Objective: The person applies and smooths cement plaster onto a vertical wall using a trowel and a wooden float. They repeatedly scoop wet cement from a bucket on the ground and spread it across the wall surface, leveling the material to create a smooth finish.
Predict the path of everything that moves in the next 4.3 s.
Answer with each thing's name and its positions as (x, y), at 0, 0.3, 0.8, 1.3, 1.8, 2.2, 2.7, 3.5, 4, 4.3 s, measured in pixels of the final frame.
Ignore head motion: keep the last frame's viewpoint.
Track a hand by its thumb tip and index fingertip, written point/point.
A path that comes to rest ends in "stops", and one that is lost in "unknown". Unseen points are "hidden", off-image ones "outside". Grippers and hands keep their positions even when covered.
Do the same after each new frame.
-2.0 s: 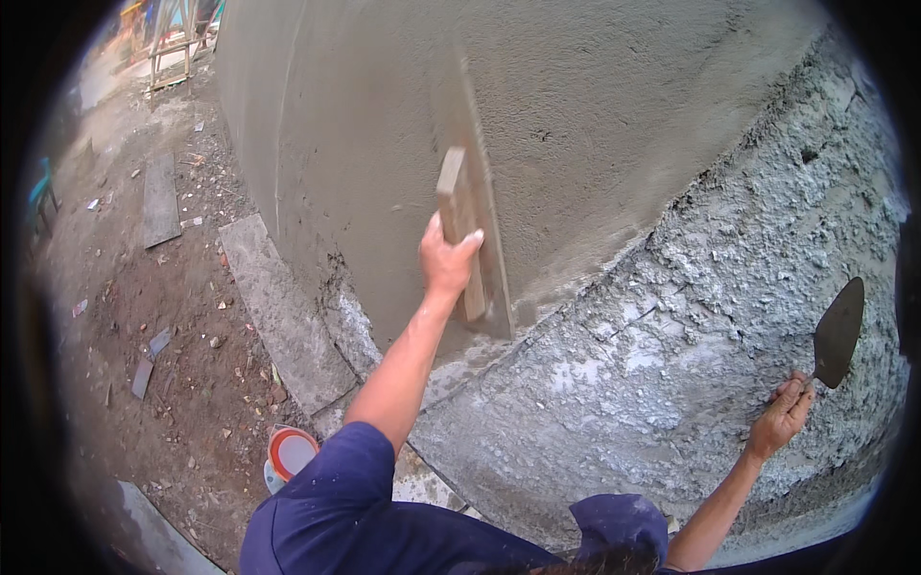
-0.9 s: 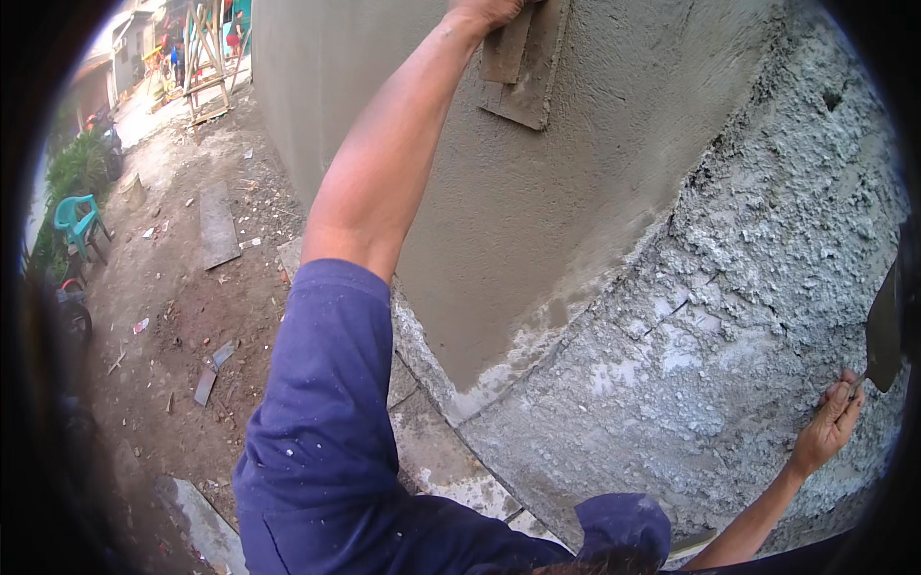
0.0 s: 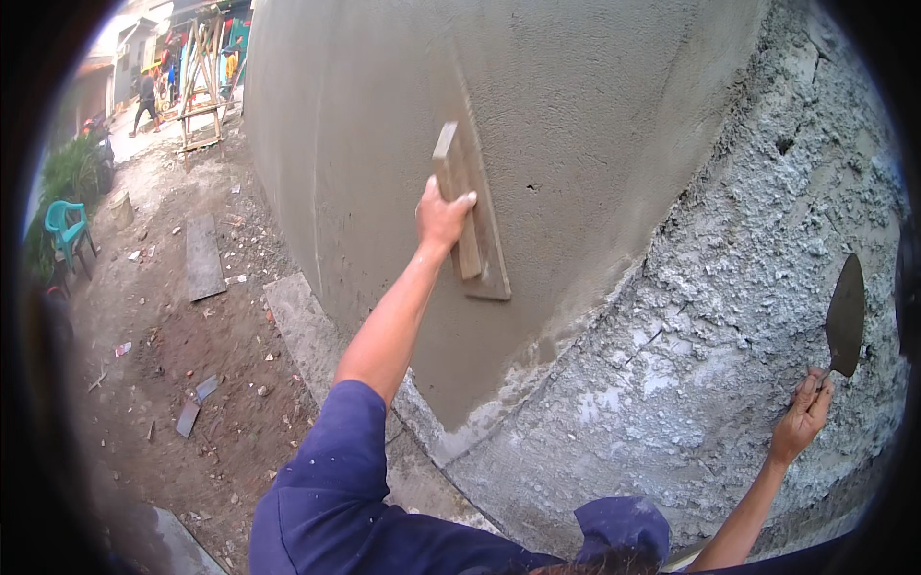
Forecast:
wooden float: (469, 187) (474, 333) (421, 356) (333, 353) (224, 452) (207, 480) (206, 449) (230, 411) (267, 429) (282, 421)
metal trowel with wooden handle: (845, 319) (842, 318) (466, 414) (534, 251) (589, 205) (552, 237) (590, 284) (301, 460) (391, 483) (416, 458)
left hand: (479, 203)/(460, 186) (486, 360)/(465, 344) (423, 392)/(420, 360) (321, 414)/(316, 378) (221, 474)/(215, 455) (217, 508)/(213, 495) (198, 470)/(196, 457) (205, 429)/(207, 405) (221, 442)/(232, 417) (239, 436)/(254, 412)
right hand: (812, 384)/(812, 373) (808, 385)/(816, 371) (507, 437)/(512, 427) (551, 310)/(568, 302) (572, 260)/(561, 271) (545, 287)/(532, 299) (569, 334)/(555, 342) (302, 500)/(314, 494) (376, 531)/(393, 530) (409, 511)/(425, 506)

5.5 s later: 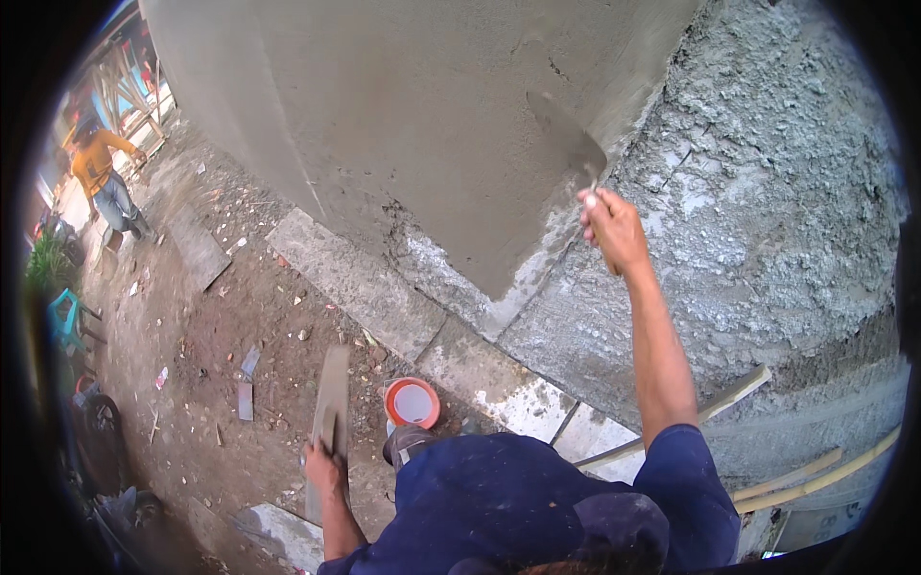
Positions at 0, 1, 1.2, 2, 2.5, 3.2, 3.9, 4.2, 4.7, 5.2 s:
wooden float: (330, 428) (366, 541) (358, 556) (278, 523) (245, 506) (197, 484) (189, 532) (203, 542) (176, 500) (167, 412)
metal trowel with wooden handle: (571, 139) (533, 393) (542, 446) (411, 421) (389, 387) (293, 391) (256, 331) (256, 358) (301, 353) (383, 386)
grey cement bucket with green and yellow handle: (112, 240) (112, 240) (112, 240) (112, 240) (112, 240) (112, 240) (261, 380) (250, 376) (276, 360) (348, 374)
left hand: (336, 460)/(322, 443) (380, 564)/(362, 561) (358, 569)/(348, 567) (255, 529)/(248, 524) (219, 509)/(215, 507) (169, 474)/(167, 468) (170, 508)/(165, 500) (178, 522)/(175, 516) (160, 488)/(154, 477) (155, 397)/(154, 381)
right hand: (582, 196)/(575, 202) (536, 410)/(541, 415) (547, 466)/(547, 470) (423, 442)/(425, 446) (392, 411)/(395, 408) (277, 403)/(283, 409) (238, 341)/(244, 345) (237, 368)/(242, 372) (278, 358)/(283, 362) (351, 393)/(360, 399)

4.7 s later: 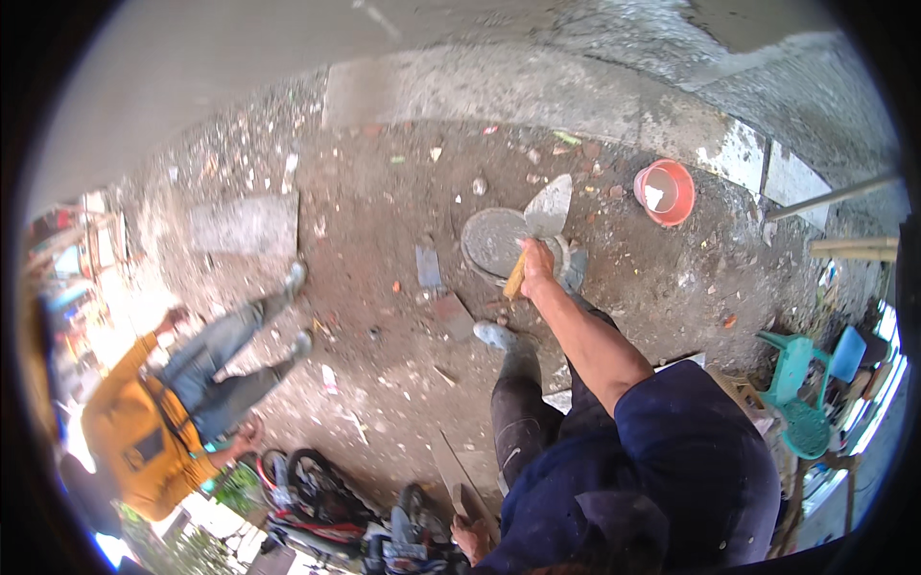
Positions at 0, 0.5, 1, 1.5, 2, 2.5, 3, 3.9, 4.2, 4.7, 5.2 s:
wooden float: (460, 492) (374, 415) (329, 234) (276, 192) (320, 206) (363, 221) (406, 236) stops
metal trowel with wooden handle: (547, 210) (643, 189) (622, 327) (589, 308) (573, 223) (590, 232) (559, 207) (551, 200) (537, 203) (557, 185) (600, 204)
grey cement bucket with green and yellow handle: (502, 244) (586, 190) (581, 202) stops
orange plastic water bucket: (665, 193) (665, 193) (665, 193) (665, 193) (665, 193) (665, 193) (665, 193) (681, 234) (670, 232) (664, 234) (658, 236)
left hand: (482, 521)/(460, 516) (383, 443)/(360, 425) (302, 262)/(294, 227) (248, 236)/(239, 212) (264, 165)/(269, 145) (488, 1)/outside (603, 155)/(623, 155) (707, 251)/(704, 241) (694, 241)/(690, 237) (640, 120)/(610, 116) (613, 76)/(580, 99)
right hand: (520, 240)/(522, 239) (613, 219)/(622, 219) (588, 351)/(587, 358) (558, 330)/(563, 336) (547, 251)/(546, 255) (570, 242)/(563, 247) (542, 191)/(536, 183) (540, 176)/(534, 171) (522, 184)/(513, 186) (545, 178)/(535, 177) (578, 175)/(577, 178)

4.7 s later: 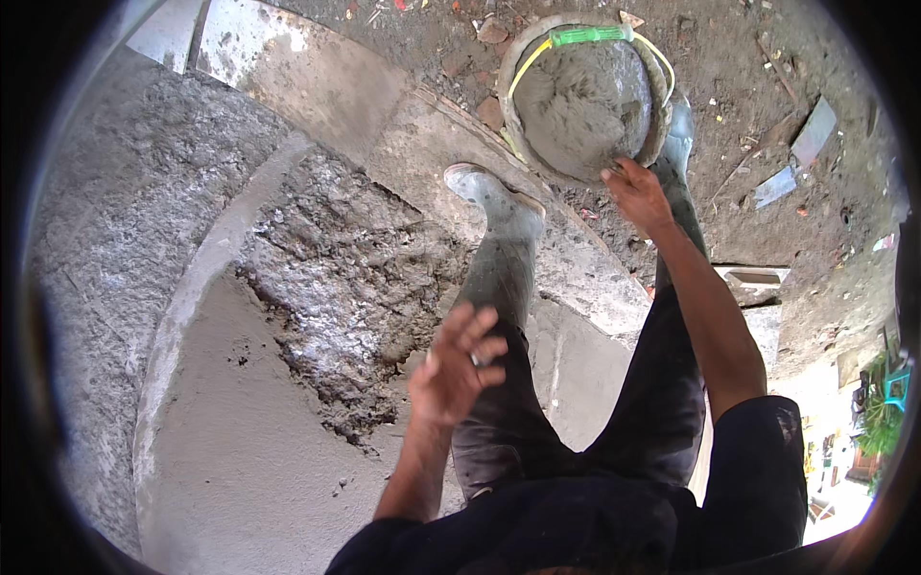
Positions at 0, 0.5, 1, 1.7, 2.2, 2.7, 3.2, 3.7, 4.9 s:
metal trowel with wooden handle: (590, 132) (575, 132) (264, 264) (597, 134) (544, 130) (398, 233) (587, 123) (612, 139) (604, 107)
left hand: (429, 349)/(465, 300) (433, 349)/(490, 321) (439, 340)/(497, 325) (447, 341)/(516, 323) (448, 338)/(506, 325) (429, 339)/(490, 324) (460, 350)/(532, 326) (458, 394)/(514, 362) (496, 392)/(553, 368)
right hand: (602, 172)/(609, 169) (578, 232)/(579, 212) (302, 310)/(303, 290) (605, 172)/(610, 170) (547, 219)/(550, 196) (415, 289)/(420, 275) (595, 161)/(600, 154) (613, 224)/(615, 213) (617, 167)/(622, 163)

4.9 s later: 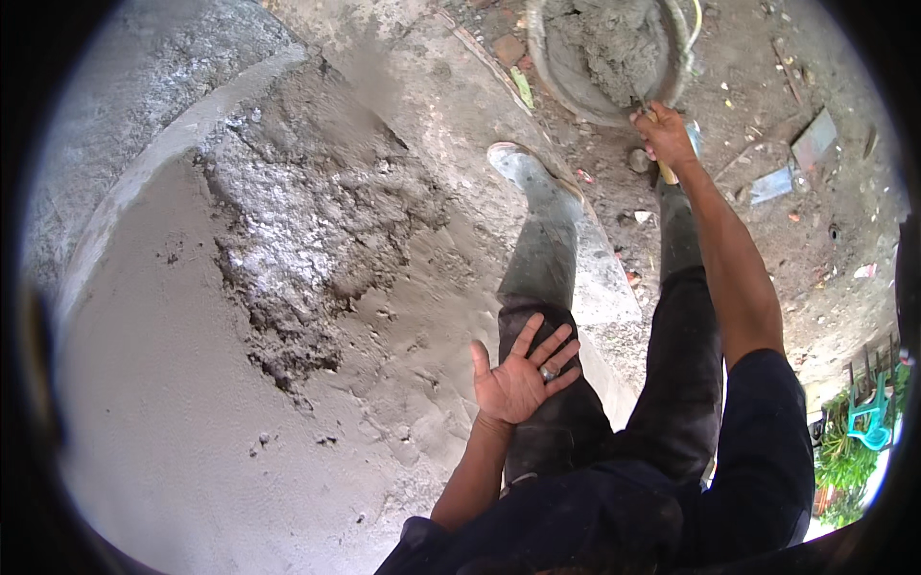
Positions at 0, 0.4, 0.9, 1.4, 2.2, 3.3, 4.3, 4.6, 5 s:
metal trowel with wooden handle: (622, 57) (601, 111) (560, 118) (608, 57) (384, 187) (451, 217) (619, 70) (550, 126) (439, 186)
left hand: (470, 343)/(541, 319) (482, 351)/(552, 328) (484, 348)/(547, 326) (492, 346)/(560, 326) (495, 355)/(553, 337) (505, 361)/(563, 346) (502, 357)/(566, 335) (503, 355)/(564, 336) (498, 358)/(555, 340)
right hand: (628, 115)/(631, 116) (577, 185)/(585, 169) (578, 185)/(584, 183) (622, 104)/(626, 94) (399, 240)/(417, 230) (465, 241)/(465, 259) (630, 131)/(634, 134) (549, 207)/(554, 197) (434, 229)/(449, 225)

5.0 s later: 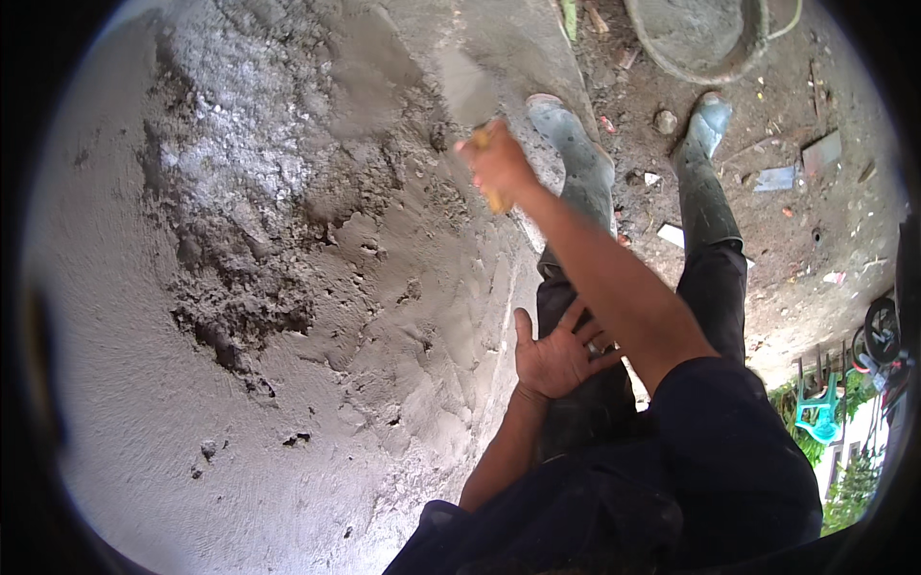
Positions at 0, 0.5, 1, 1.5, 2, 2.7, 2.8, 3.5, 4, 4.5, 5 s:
metal trowel with wooden handle: (466, 86) (447, 132) (382, 147) (569, 48) (459, 79) outside (297, 65) outside (653, 7) (732, 58) outside
right hand: (451, 137)/(465, 137) (469, 170)/(470, 188) (406, 207)/(412, 218) (592, 84)/(602, 77) (489, 103)/(498, 110) (360, 62)/(370, 48) (358, 129)/(362, 107) (732, 40)/(732, 44) (658, 51)/(655, 46) (732, 121)/(721, 104) outside

